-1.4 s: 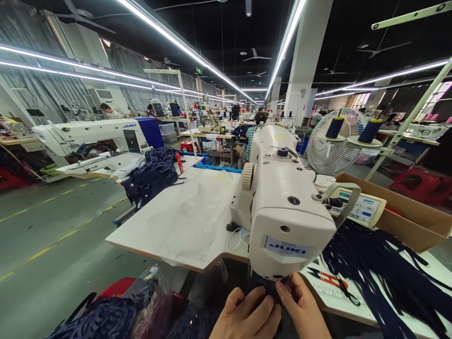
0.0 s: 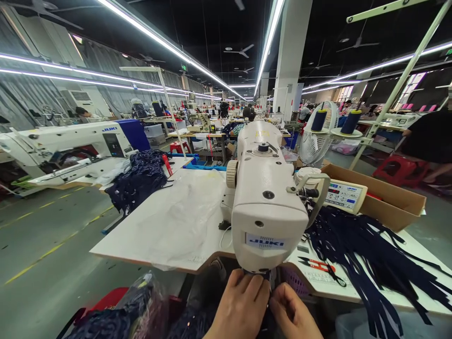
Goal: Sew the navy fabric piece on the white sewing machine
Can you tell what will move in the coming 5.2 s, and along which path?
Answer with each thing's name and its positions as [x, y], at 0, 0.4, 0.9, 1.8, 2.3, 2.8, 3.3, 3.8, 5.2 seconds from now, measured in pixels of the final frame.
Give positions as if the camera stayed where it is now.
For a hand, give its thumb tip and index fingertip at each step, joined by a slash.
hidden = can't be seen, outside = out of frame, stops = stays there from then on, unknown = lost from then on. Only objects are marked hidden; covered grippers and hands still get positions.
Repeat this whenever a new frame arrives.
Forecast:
navy fabric piece: [268, 318] [269, 323] [272, 315] [268, 308] [269, 307] [272, 308] stops
left hand: [267, 293]/[268, 291] [270, 294]/[270, 290] [271, 304]/[271, 293] [261, 309]/[268, 295] [262, 304]/[267, 293] [263, 305]/[267, 293] [265, 304]/[270, 295] [265, 301]/[269, 296] [263, 308]/[269, 298]
right hand: [268, 296]/[275, 309] [267, 295]/[277, 309] [271, 283]/[270, 290] [269, 273]/[264, 256] [268, 271]/[265, 257] [269, 275]/[264, 262] [267, 273]/[264, 262] [283, 298]/[278, 290] [284, 308]/[269, 292]

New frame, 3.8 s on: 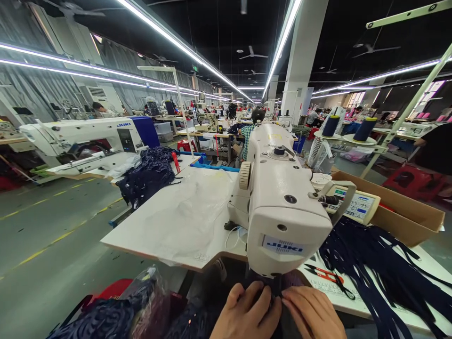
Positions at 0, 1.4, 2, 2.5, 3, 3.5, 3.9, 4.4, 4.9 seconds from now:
navy fabric piece: [280, 313] [278, 315] [281, 314] [276, 311] [275, 307] stops
left hand: [273, 306]/[277, 300] [271, 312]/[276, 302] [270, 308]/[276, 297] [269, 311]/[270, 292] [275, 305]/[267, 285] [274, 304]/[267, 285] stops
right hand: [291, 303]/[285, 295] [292, 314]/[276, 296] [277, 275]/[274, 277] [274, 271]/[271, 272] [273, 268]/[266, 267] stops

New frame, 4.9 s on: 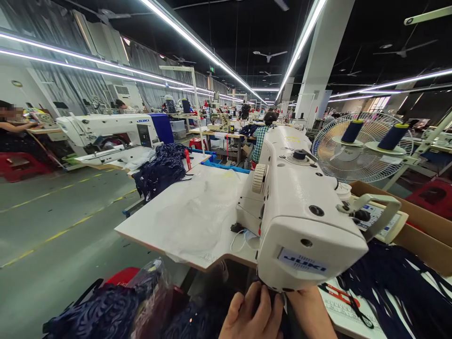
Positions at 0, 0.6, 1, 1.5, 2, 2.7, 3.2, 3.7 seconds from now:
right hand: [281, 279]/[273, 276] [279, 279]/[272, 276] [280, 279]/[272, 275] [281, 278]/[272, 268] [281, 278]/[272, 269] [281, 279]/[272, 278] [276, 283]/[272, 286] [275, 269]/[273, 265]

